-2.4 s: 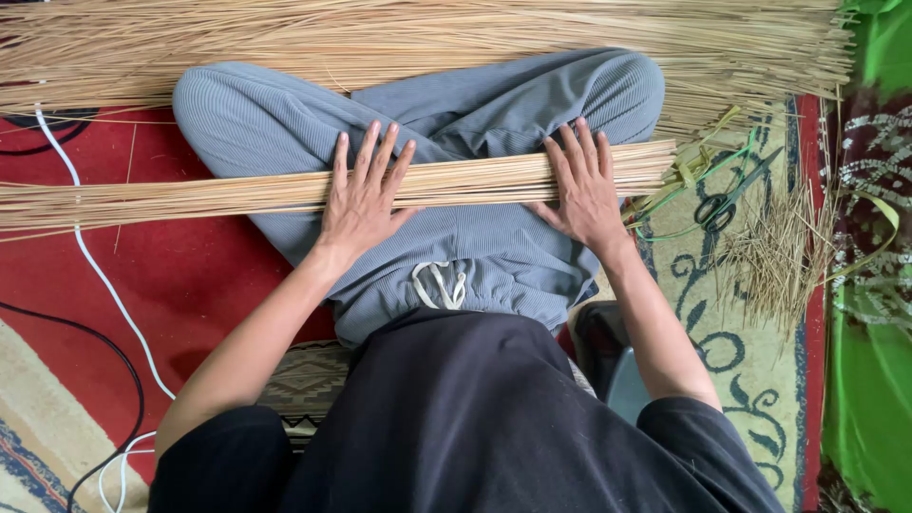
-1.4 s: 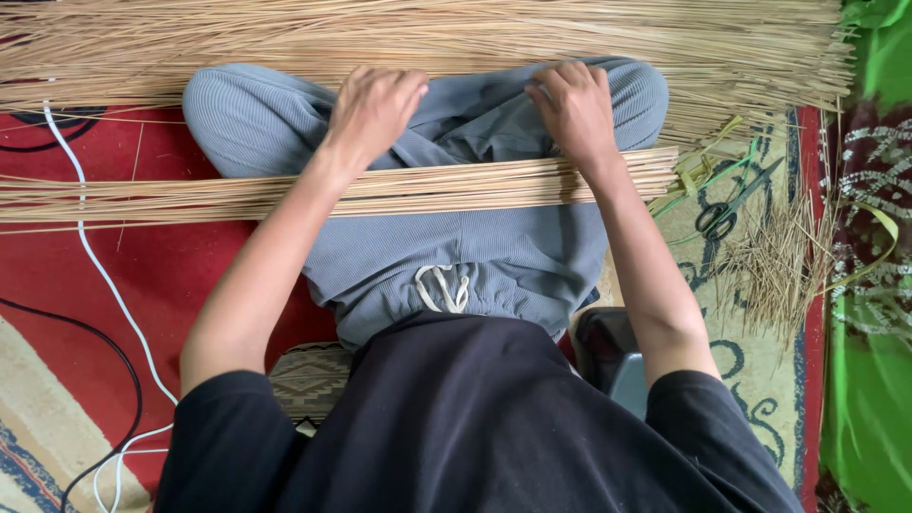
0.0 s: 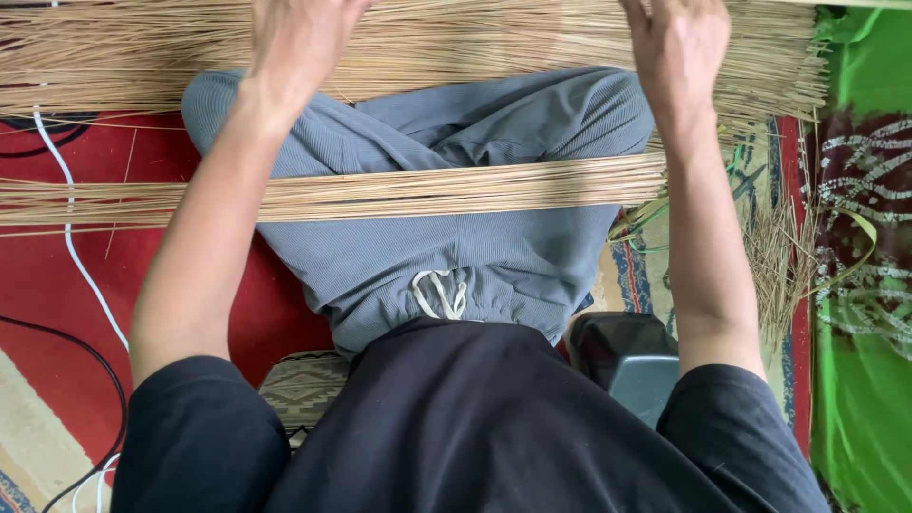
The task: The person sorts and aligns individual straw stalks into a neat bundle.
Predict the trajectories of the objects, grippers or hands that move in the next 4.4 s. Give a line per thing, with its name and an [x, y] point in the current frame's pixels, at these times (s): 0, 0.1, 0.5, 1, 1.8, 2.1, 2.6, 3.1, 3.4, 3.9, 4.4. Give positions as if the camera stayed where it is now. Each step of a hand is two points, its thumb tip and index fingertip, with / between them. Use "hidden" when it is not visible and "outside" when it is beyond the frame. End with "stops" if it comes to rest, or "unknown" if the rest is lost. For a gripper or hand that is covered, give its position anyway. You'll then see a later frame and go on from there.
long thin straw stalk: hidden hidden [415, 103] [368, 142] [332, 154] [317, 177] [307, 189] [296, 178] [307, 160] [327, 159] [321, 149]
right hand: outside/[640, 10] outside/[677, 23] [618, 90]/[634, 112] [653, 125]/[644, 120] [597, 146]/[599, 136] [549, 167]/[543, 160] [548, 170]/[515, 171] [544, 169]/[513, 175] [595, 152]/[563, 151] [543, 173]/[511, 168] [547, 162]/[519, 165]

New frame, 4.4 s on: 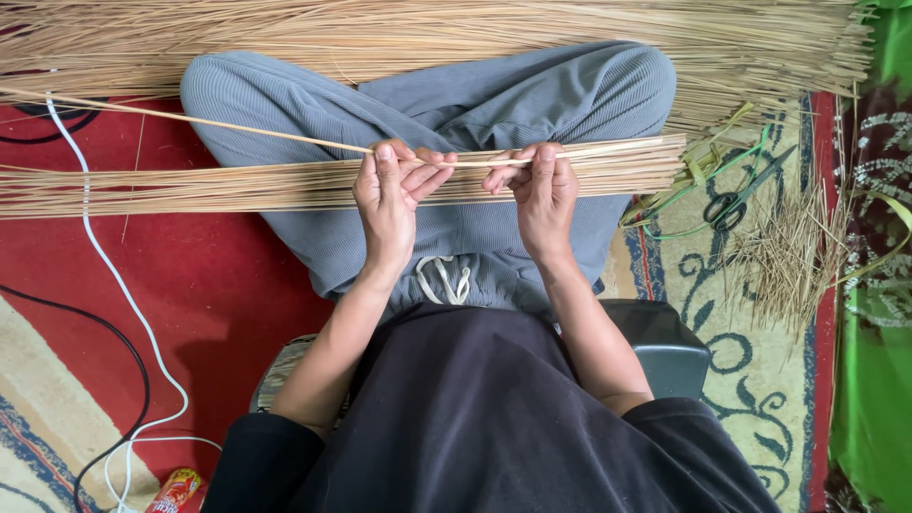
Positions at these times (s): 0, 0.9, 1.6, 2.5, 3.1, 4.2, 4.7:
long thin straw stalk: [321, 143] [362, 154] [357, 137] [385, 155] [359, 129] [354, 157] [365, 152]
left hand: [379, 150]/[408, 157] [326, 150]/[355, 150] [234, 145]/[256, 133] [234, 132]/[251, 125] [325, 133]/[320, 115] [388, 157]/[383, 152] [367, 154]/[383, 147]
right hand: [553, 152]/[525, 155] [607, 145]/[579, 144] [648, 131]/[623, 124] [683, 115]/[650, 114] [654, 120]/[623, 115] [543, 118]/[567, 129] [551, 135]/[525, 138]

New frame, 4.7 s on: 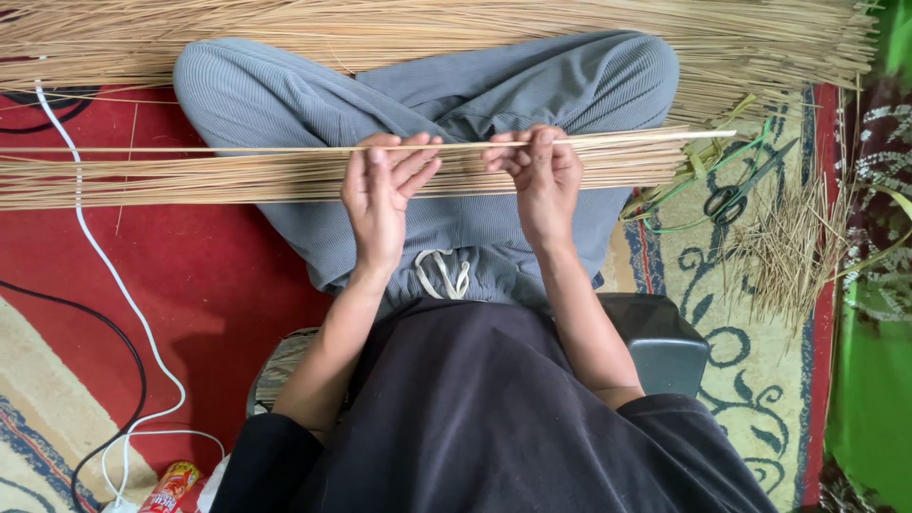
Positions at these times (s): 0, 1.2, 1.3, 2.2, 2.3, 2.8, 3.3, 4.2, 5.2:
long thin straw stalk: [368, 148] [456, 129] [455, 144] [454, 134] [454, 141] [453, 135] [452, 157] [439, 136] [331, 172]
left hand: [370, 150]/[386, 143] [199, 130]/[235, 127] [198, 131]/[234, 133] [168, 138]/[205, 137] [149, 142]/[185, 141] [140, 151]/[174, 143] [107, 153]/[143, 155] [171, 161]/[186, 127] [374, 163]/[407, 162]
right hand: [553, 133]/[527, 136] [691, 115]/[659, 116] [694, 118]/[661, 121] [732, 116]/[700, 122] [743, 118]/[708, 124] [749, 129]/[715, 131] [751, 127]/[717, 130] [680, 122]/[650, 126] [582, 150]/[542, 153]

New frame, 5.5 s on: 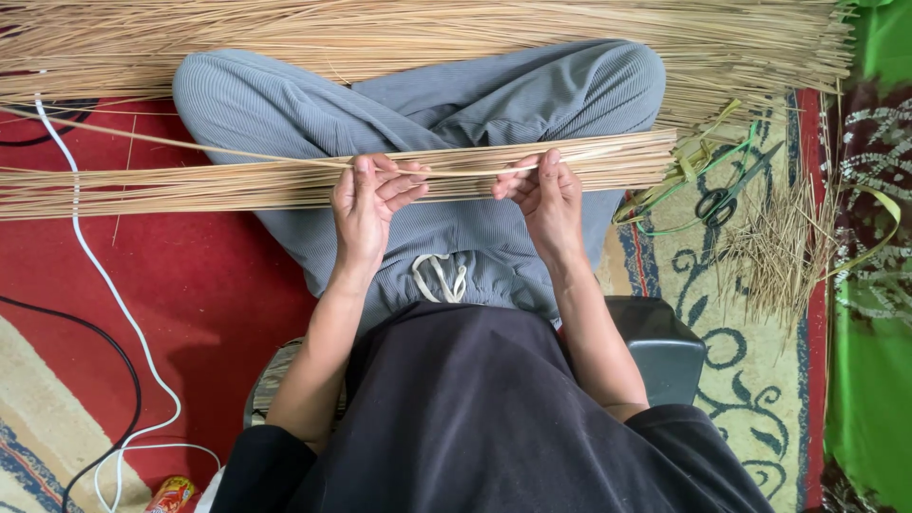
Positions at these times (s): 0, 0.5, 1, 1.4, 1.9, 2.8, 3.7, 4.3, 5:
long thin straw stalk: [314, 161] [313, 165] [311, 158] [326, 163] [326, 164] [330, 167] [336, 149] [368, 135] [380, 158]
left hand: [356, 161]/[391, 166] [337, 156]/[365, 136] [343, 155]/[373, 139] [342, 158]/[364, 152] [361, 160]/[377, 155] [423, 165]/[429, 162] [420, 167]/[429, 165] [204, 150]/[219, 131] [215, 158]/[229, 152]
right hand: [559, 157]/[522, 165] [590, 148]/[565, 137] [601, 142]/[577, 139] [602, 142]/[579, 140] [577, 148]/[562, 149] [572, 152]/[562, 150] [591, 151]/[580, 148] [663, 143]/[654, 135] [688, 128]/[671, 125]

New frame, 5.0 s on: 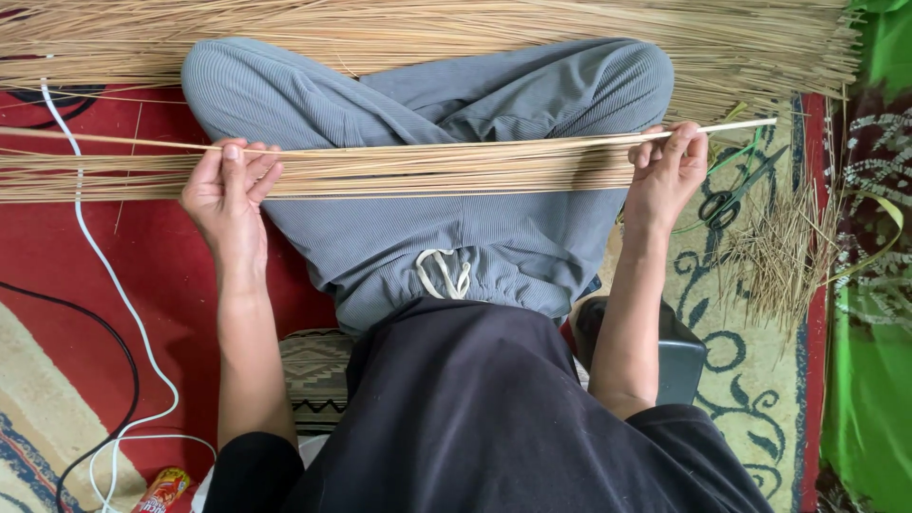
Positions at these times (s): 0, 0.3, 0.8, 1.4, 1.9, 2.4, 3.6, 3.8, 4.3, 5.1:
long thin straw stalk: [388, 154] [366, 157] hidden hidden hidden hidden hidden hidden hidden hidden
long thin straw stalk: hidden hidden hidden hidden hidden hidden [333, 114] [335, 189] [318, 194] [307, 225]
left hand: [224, 149]/[237, 145] [202, 154]/[219, 154] [220, 169]/[236, 176] [368, 40]/[374, 47] [386, 64]/[396, 57] [385, 49]/[389, 49] [336, 137]/[281, 114] [409, 163]/[421, 141] [371, 190]/[379, 171] [442, 212]/[432, 177]
right hand: [694, 130]/[676, 127] [658, 138]/[639, 141] [631, 143]/[611, 165] [525, 46]/[528, 45] [509, 60]/[516, 58] [515, 54]/[521, 49] [578, 113]/[598, 100] [553, 151]/[574, 135] [604, 178]/[593, 172] [594, 206]/[569, 197]

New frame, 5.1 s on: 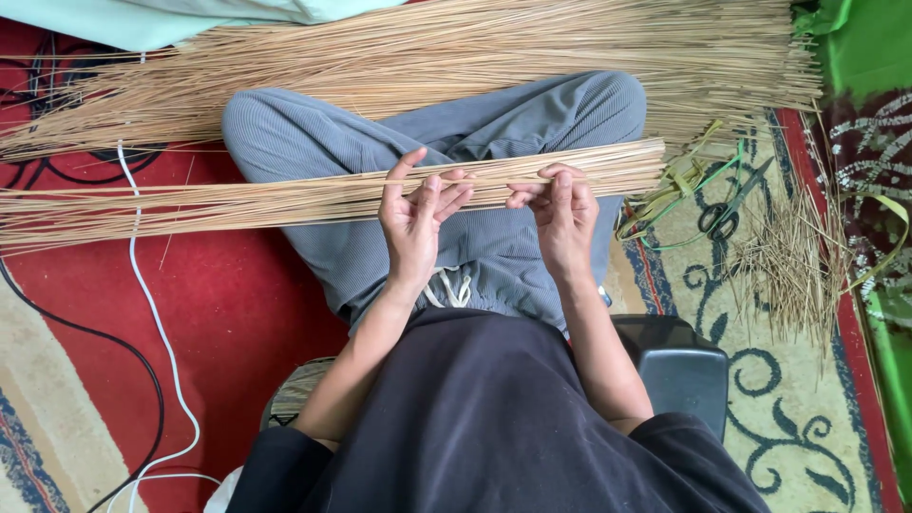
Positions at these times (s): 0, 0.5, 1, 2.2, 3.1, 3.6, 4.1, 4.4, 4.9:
long thin straw stalk: [314, 195] [307, 201] [310, 171] [361, 146] [384, 130] [403, 130] [413, 141] [417, 123] [413, 127]
left hand: [430, 180]/[421, 153] [437, 181]/[434, 157] [399, 171]/[410, 154] [375, 136]/[405, 137] [367, 125]/[367, 98] [300, 132]/[313, 99] [300, 129]/[326, 112] [264, 136]/[284, 120] [223, 131]/[240, 119]
right hand: [569, 175]/[547, 171] [595, 163]/[566, 165] [543, 169]/[549, 161] [542, 136]/[540, 134] [529, 134]/[522, 129] [575, 123]/[559, 123] [580, 122]/[563, 126] [607, 115]/[591, 117] [615, 123]/[598, 125]

